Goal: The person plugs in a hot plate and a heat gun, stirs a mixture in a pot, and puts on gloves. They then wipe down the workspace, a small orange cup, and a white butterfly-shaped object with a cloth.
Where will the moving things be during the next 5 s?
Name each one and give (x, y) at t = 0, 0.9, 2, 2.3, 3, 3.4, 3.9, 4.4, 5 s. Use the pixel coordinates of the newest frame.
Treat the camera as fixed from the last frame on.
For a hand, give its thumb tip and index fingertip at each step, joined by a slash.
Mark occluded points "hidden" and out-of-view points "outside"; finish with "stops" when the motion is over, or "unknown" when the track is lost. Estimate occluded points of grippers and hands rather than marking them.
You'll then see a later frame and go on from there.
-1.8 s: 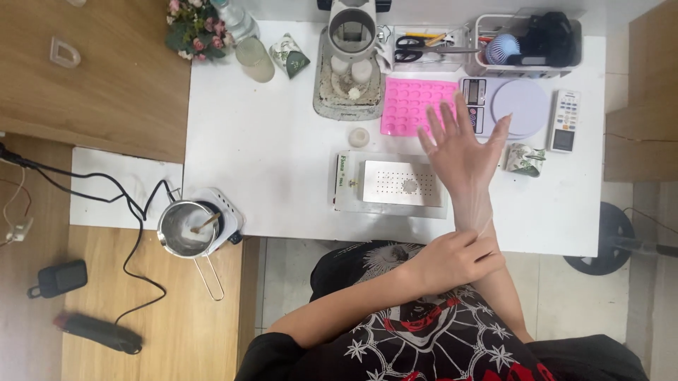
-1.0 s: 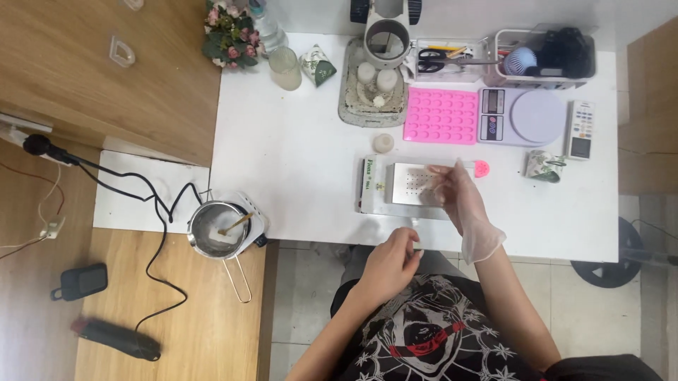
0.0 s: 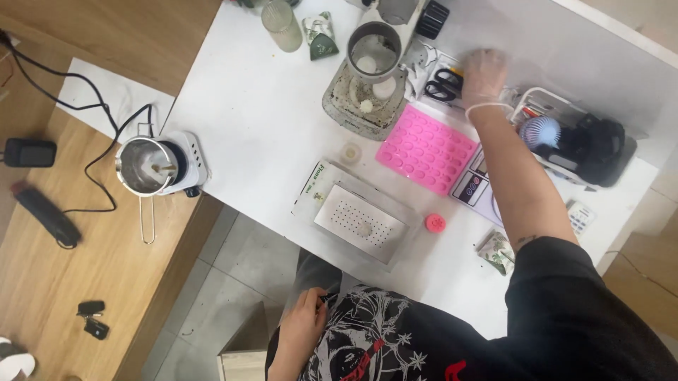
white wiping cloth: (418, 69) (411, 75) (266, 157) (168, 136) (91, 173) (92, 149) (93, 202) (133, 146) hidden
left hand: (324, 307)/(322, 295) (316, 300)/(314, 290) (237, 280)/(239, 275) (209, 285)/(210, 284) (137, 286)/(141, 283) (107, 292)/(112, 289) (111, 288)/(117, 284) (105, 288)/(110, 283) (109, 192)/(118, 191)
right hand: (473, 69)/(473, 63) (413, 107)/(405, 84) (271, 169)/(260, 153) (171, 143)/(150, 133) (87, 181)/(78, 166) (96, 153)/(83, 144) (102, 209)/(88, 200) (131, 152)/(129, 139) (130, 169)/(124, 159)

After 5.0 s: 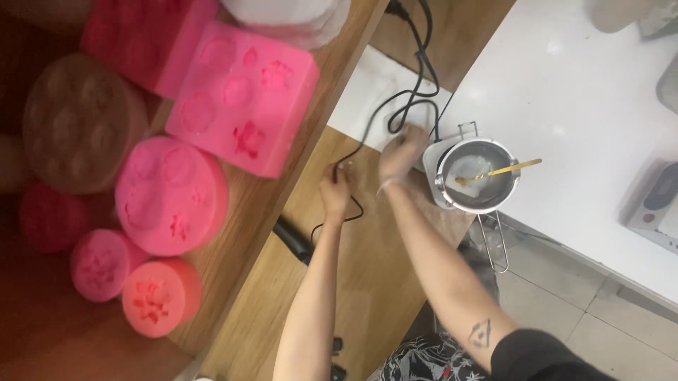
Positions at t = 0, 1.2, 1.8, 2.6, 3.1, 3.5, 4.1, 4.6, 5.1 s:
white wiping cloth: hidden (361, 114) (347, 247) (339, 238) (359, 118) (324, 263) (236, 349) (232, 319) outside
bunch of black key fobs: (337, 359) (337, 359) (337, 359) (337, 359) (337, 359) (337, 359) outside outside outside
black heat gun with red tip: (293, 241) (331, 260) (306, 258) (297, 171) stops
left hand: (346, 165)/(347, 164) (279, 197)/(275, 193) (274, 217)/(278, 218) (321, 290)/(335, 288) (360, 302)/(389, 296) (334, 328)/(344, 331) outside outside outside
right hand: (400, 140)/(399, 125) (360, 112)/(361, 113) (365, 247)/(346, 240) (358, 241)/(339, 241) (372, 124)/(355, 105) (342, 256)/(322, 258) (252, 341)/(233, 348) (251, 313)/(226, 325) (291, 376)/outside

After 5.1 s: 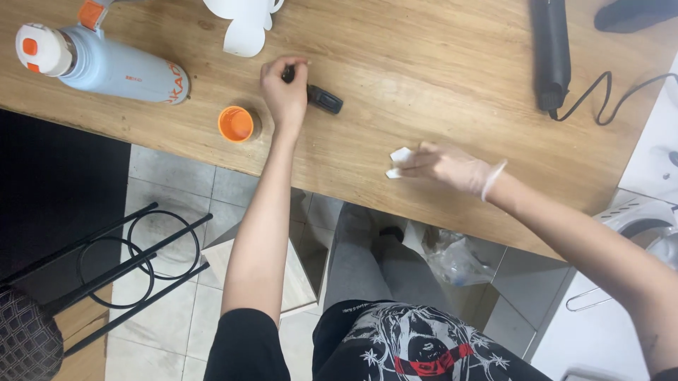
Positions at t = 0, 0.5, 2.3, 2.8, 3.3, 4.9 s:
white wiping cloth: (400, 162) (267, 121) hidden hidden hidden (518, 270)
bunch of black key fobs: (311, 90) (282, 49) (268, 218) (21, 160) outside (24, 184)
light blue water bottle: (106, 66) (106, 66) (106, 66) (106, 66) (106, 66) outside
left hand: (303, 64)/(303, 61) (276, 44)/(275, 38) (261, 208)/(256, 205) (30, 153)/outside (1, 173)/outside (27, 118)/outside
right hand: (419, 172)/(388, 168) (281, 138)/(263, 135) unknown

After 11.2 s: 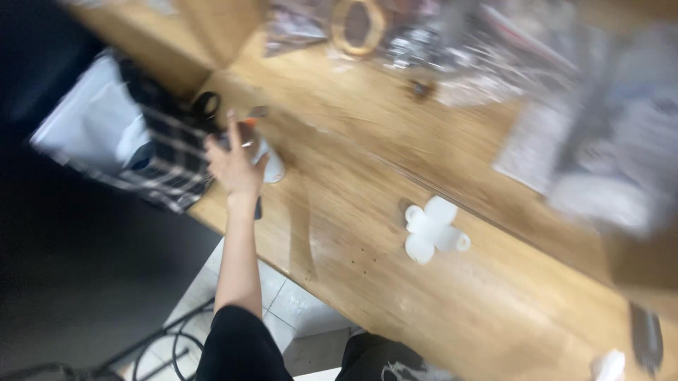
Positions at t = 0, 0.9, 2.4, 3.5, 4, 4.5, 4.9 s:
white wiping cloth: hidden outside outside (547, 322) outside outside outside
left hand: (265, 156)/(229, 117) (520, 362)/(524, 360) (545, 334)/(563, 364) (478, 302)/(503, 339) (507, 327)/(531, 358) outside outside

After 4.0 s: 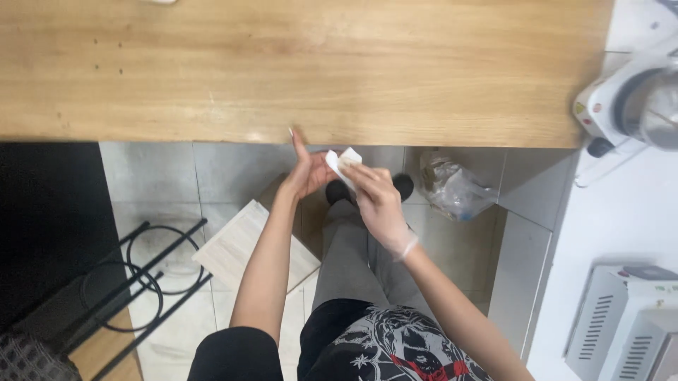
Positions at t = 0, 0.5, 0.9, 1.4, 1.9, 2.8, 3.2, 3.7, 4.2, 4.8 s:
white wiping cloth: (343, 164) (529, 284) (602, 292) (640, 261) (649, 293) outside outside outside (512, 102) (541, 87)
left hand: (293, 134)/(346, 152) (526, 173)/(545, 192) outside/(638, 60) (582, 35)/(573, 33) (535, 116)/(536, 117) (579, 115)/(573, 128) (496, 180)/(507, 191) (440, 224)/(445, 221) (453, 218)/(454, 210) (457, 153)/(477, 161)
right hand: (359, 191)/(344, 171) (538, 297)/(534, 276) (607, 310)/(608, 290) (643, 286)/(647, 269) (654, 312)/(659, 298) outside outside outside (526, 111)/(522, 99) (550, 109)/(538, 100)

